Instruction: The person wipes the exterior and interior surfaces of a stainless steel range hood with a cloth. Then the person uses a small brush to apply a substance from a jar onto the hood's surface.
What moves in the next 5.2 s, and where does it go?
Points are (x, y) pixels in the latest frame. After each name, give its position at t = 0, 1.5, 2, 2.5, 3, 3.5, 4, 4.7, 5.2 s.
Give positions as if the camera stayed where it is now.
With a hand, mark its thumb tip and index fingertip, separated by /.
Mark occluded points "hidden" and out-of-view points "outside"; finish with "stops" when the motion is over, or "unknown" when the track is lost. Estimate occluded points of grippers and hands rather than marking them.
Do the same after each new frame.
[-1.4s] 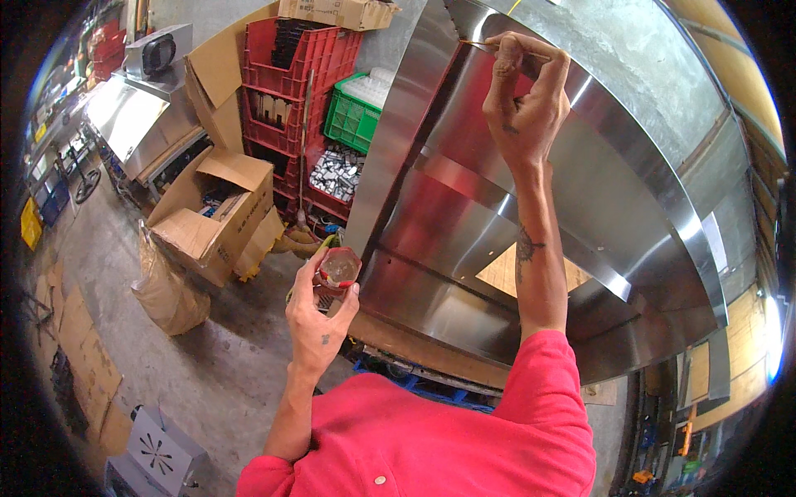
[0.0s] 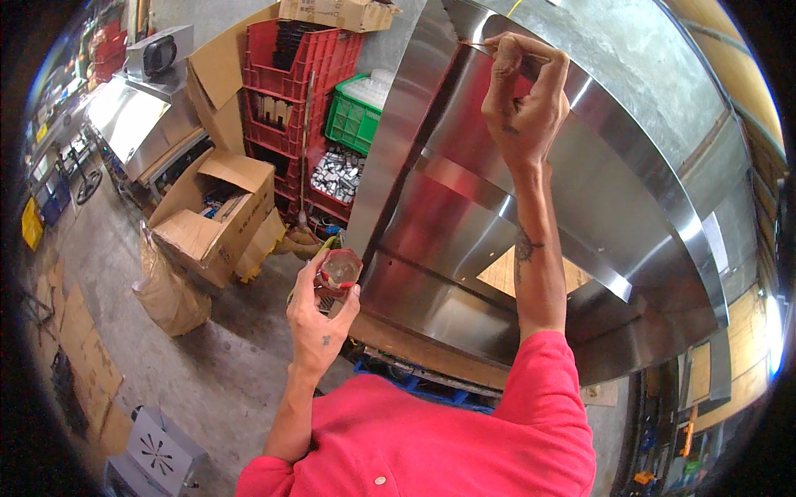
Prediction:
small faceted glass jar: (338, 272) (343, 271) (336, 283) (339, 283) (333, 282) (346, 289) (345, 298) (318, 363) (334, 399)
small thin brush: (480, 45) hidden hidden hidden hidden (372, 290) (372, 291) hidden hidden
left hand: (353, 289)/(325, 251) (360, 293)/(331, 253) (353, 300)/(322, 262) (357, 302)/(326, 264) (350, 299)/(320, 263) (354, 311)/(332, 271) (349, 317)/(332, 276) (336, 369)/(303, 355) (353, 401)/(316, 396)
right hand: (499, 47)/(512, 44) (476, 102)/(468, 98) (466, 60)/(456, 45) (464, 56)/(450, 43) (471, 105)/(461, 99) (375, 295)/(378, 290) (385, 292)/(393, 288) (375, 283)/(378, 281) (356, 282)/(361, 278)

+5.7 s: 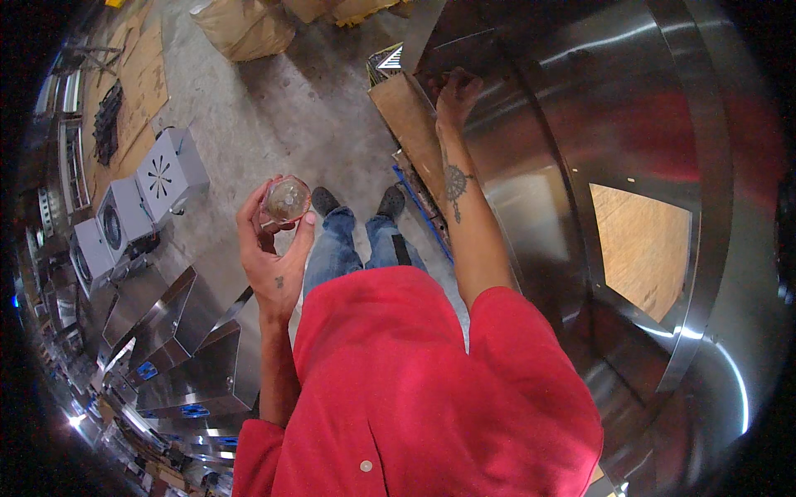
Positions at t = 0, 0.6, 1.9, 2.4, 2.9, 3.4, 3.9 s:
small faceted glass jar: (286, 200) (285, 197) (324, 172) (325, 168) (315, 187) (313, 181) (308, 123)
small thin brush: (438, 78) (439, 79) (341, 166) (424, 112) (443, 91) (435, 103) hidden
left hand: (306, 217)/(264, 183) (305, 213)/(264, 177) (333, 193)/(304, 151) (336, 191)/(306, 150) (329, 204)/(299, 169) (325, 196)/(300, 163) (310, 138)/(308, 108)
right hand: (455, 69)/(460, 72) (458, 70)/(462, 72) (352, 172)/(351, 164) (440, 111)/(446, 112) (457, 84)/(462, 85) (457, 105)/(460, 107) (486, 116)/(487, 120)

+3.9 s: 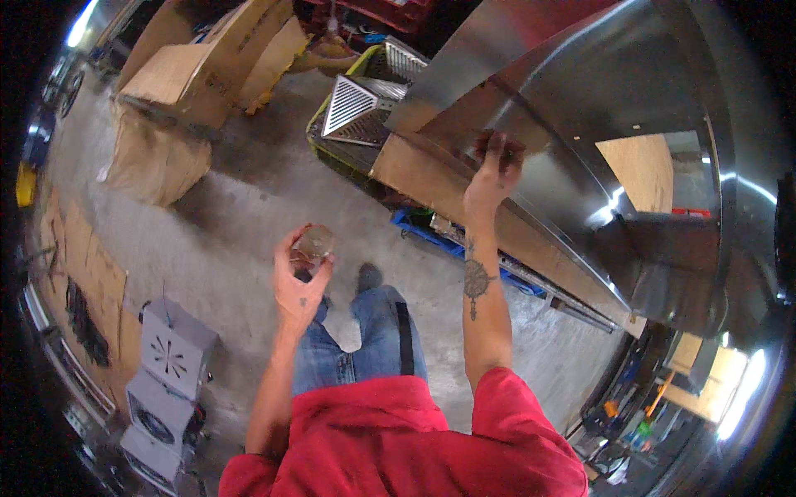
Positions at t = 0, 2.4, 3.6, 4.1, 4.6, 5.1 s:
small faceted glass jar: (313, 245) (361, 184) (342, 188) stops
left hand: (327, 259)/(302, 229) (362, 194)/(357, 175) (348, 195)/(341, 177) stops
right hand: (495, 138)/(492, 140) (484, 120)/(496, 110) (469, 116)/(480, 114) stops

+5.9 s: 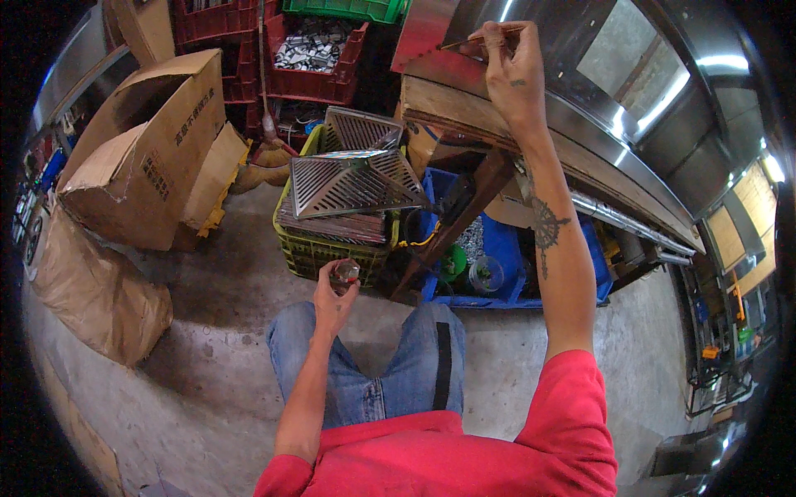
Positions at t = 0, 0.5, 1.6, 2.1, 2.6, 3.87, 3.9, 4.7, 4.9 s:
small faceted glass jar: (345, 273) (345, 274) (353, 275) (366, 276) (362, 272) (353, 285) stops
small thin brush: (460, 43) (458, 42) (373, 257) (373, 269) (390, 243) (445, 52) stops
left hand: (354, 284)/(338, 263) (356, 283)/(339, 263) (368, 285)/(344, 259) (379, 292)/(354, 258) (375, 283)/(349, 256) (366, 293)/(346, 273) stops
right hand: (483, 23)/(491, 29) (482, 23)/(489, 29) (395, 256)/(397, 251) (380, 270)/(380, 264) (409, 242)/(412, 237) (462, 61)/(462, 49) (461, 60)/(462, 49) (456, 51)/(460, 46) (458, 51)/(461, 45)

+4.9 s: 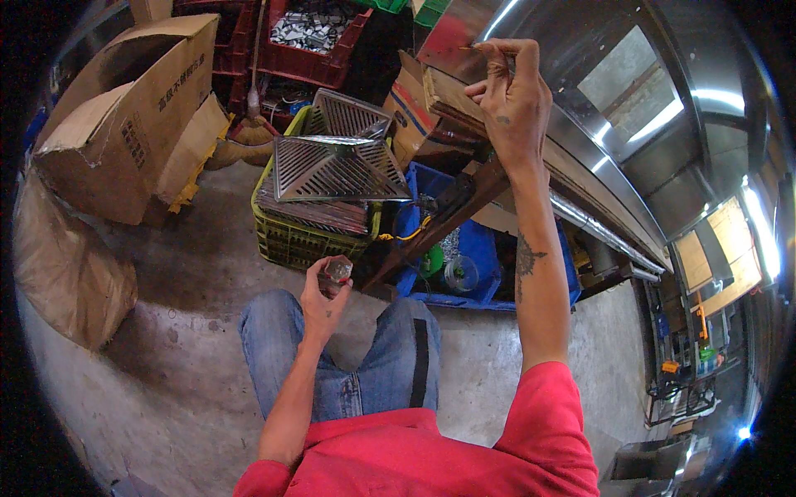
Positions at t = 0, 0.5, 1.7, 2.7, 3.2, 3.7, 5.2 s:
small thin brush: (473, 46) (405, 196) (376, 232) (465, 50) (463, 48) (464, 48) (479, 67)
right hand: (488, 53)/(492, 48) (429, 210)/(443, 200) (394, 240)/(402, 235) (478, 53)/(488, 53) (476, 49)/(487, 51) (476, 50)/(487, 51) (492, 86)/(506, 81)

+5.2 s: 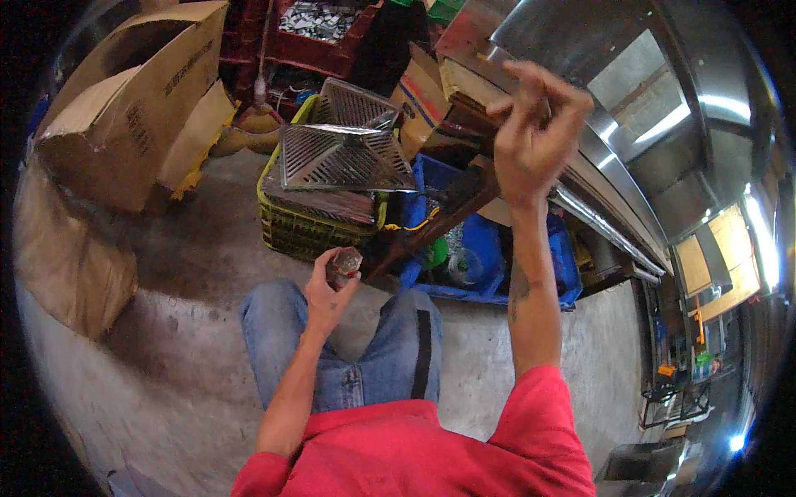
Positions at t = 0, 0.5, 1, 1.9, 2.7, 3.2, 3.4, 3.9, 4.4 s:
small thin brush: (498, 63) (362, 264) (362, 262) (477, 44) (472, 46) (496, 52) (443, 130) (361, 262) (371, 255)
right hand: (509, 82)/(523, 79) (371, 266)/(367, 258) (371, 261)/(372, 258) (494, 41)/(504, 46) (485, 41)/(496, 47) (521, 64)/(534, 65) (465, 174)/(478, 166) (369, 267)/(367, 258) (387, 255)/(391, 251)

